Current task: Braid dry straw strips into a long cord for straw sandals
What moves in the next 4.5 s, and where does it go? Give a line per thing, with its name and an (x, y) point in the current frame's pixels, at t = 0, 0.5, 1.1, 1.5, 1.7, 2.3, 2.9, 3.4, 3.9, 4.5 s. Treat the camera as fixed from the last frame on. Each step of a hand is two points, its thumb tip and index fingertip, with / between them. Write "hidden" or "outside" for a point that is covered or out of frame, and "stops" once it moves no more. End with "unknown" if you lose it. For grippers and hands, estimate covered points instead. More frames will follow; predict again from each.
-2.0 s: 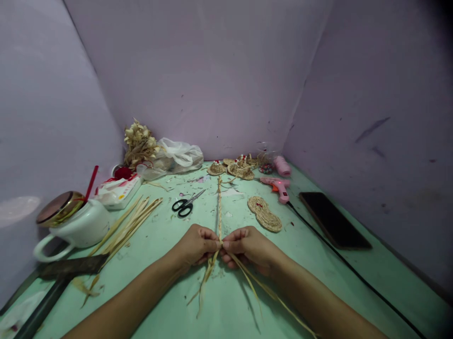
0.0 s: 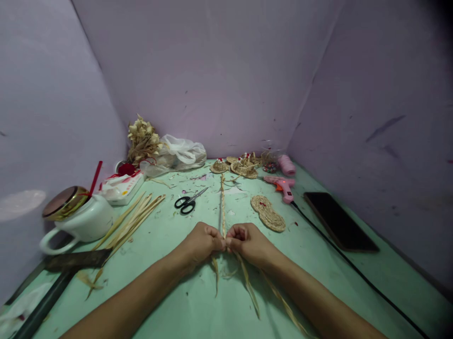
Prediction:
left hand: (226, 246)/(224, 250) (227, 246)/(226, 251) (228, 242)/(228, 251) (225, 247)/(227, 251) (224, 247)/(224, 250) (220, 248)/(220, 253) (231, 291)/(237, 283) (229, 245)/(231, 248) (231, 247)/(229, 253) (225, 251)/(226, 257)
right hand: (226, 244)/(228, 246) (224, 243)/(229, 245) (222, 241)/(230, 240) (226, 241)/(230, 247) (226, 241)/(231, 247) (229, 246)/(230, 248) (225, 245)/(226, 248) (227, 246)/(228, 249) (230, 247)/(228, 248) (233, 258)/(231, 267)

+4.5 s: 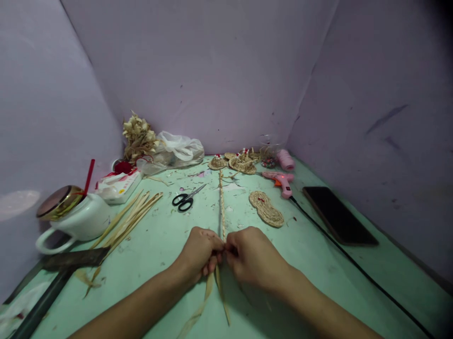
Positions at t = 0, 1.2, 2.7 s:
right hand: (230, 254)/(228, 263) (229, 245)/(232, 247) (231, 251)/(230, 251)

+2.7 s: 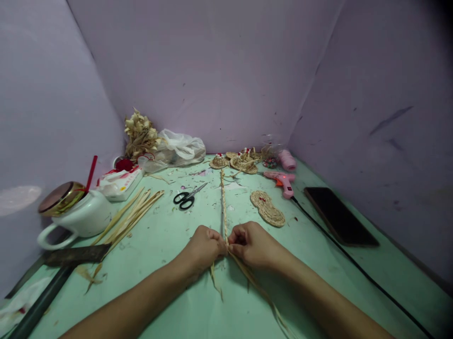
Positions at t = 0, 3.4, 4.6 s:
thin straw strip: hidden (239, 237) (248, 280)
left hand: (225, 251)/(224, 254) (227, 251)/(226, 254) (235, 243)/(226, 250)
right hand: (232, 249)/(231, 249) (259, 235)/(255, 235) (234, 232)/(231, 236)

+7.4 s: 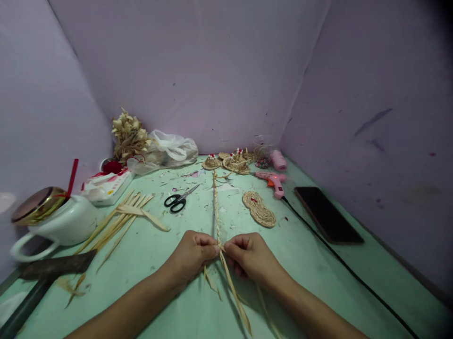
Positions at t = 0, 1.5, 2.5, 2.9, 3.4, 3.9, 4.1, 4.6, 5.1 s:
thin straw strip: (259, 294) (257, 283) hidden hidden hidden hidden hidden hidden hidden
left hand: (225, 247)/(218, 257) (222, 252)/(217, 261) (221, 250)/(218, 260) (220, 251)/(225, 262) (217, 256)/(220, 263) (217, 255)/(216, 262) (218, 256)/(218, 262) (221, 266)/(218, 278) (216, 260)/(214, 272)
right hand: (225, 246)/(230, 262) (222, 252)/(229, 263) (216, 254)/(223, 250) (215, 253)/(226, 252) (220, 249)/(224, 255) (219, 250)/(226, 256) (219, 249)/(224, 255) stops

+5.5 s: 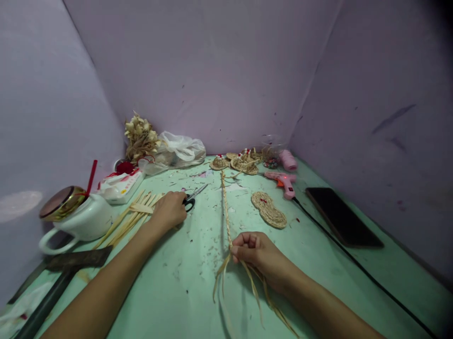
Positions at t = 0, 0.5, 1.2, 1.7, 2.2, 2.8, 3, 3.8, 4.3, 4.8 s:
black-handled scissors: (190, 198) (202, 211) (216, 247) (215, 245) (213, 246) (184, 203) stops
left hand: (183, 205)/(187, 203) (200, 221)/(203, 206) (199, 256)/(221, 239) (197, 255)/(219, 240) (195, 255)/(217, 247) (188, 212)/(188, 202) (226, 238)/(226, 237) (231, 257)/(231, 263) (230, 258)/(229, 261) (234, 256)/(231, 263)
right hand: (230, 250)/(233, 250) (233, 248)/(236, 247) (233, 251)/(236, 245) (232, 251)/(236, 246) (232, 249)/(234, 245) (234, 246)/(236, 244) (234, 248)/(236, 245) (241, 261)/(241, 269) (239, 267)/(241, 279) (231, 257)/(237, 260)

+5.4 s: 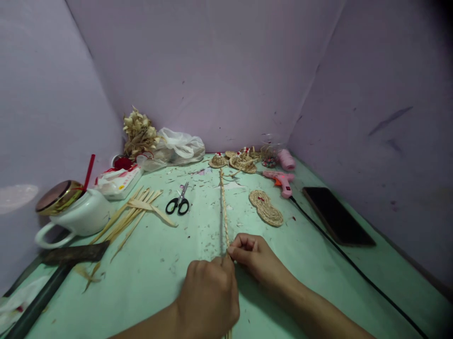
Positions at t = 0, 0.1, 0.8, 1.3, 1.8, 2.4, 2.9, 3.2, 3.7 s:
left hand: (226, 274)/(229, 278) (226, 282)/(230, 278) (230, 259)/(228, 265) (227, 258)/(224, 265) (226, 261)/(227, 265) (229, 260)/(222, 270) (238, 293)/(234, 303) (225, 247)/(224, 260) (232, 257)/(229, 261)
right hand: (227, 250)/(233, 256) (226, 249)/(232, 256) (229, 256)/(232, 255) (236, 256)/(237, 261) (231, 286)/(238, 296) (226, 258)/(235, 260) (225, 258)/(234, 261) (224, 256)/(232, 260) (223, 255)/(229, 258)

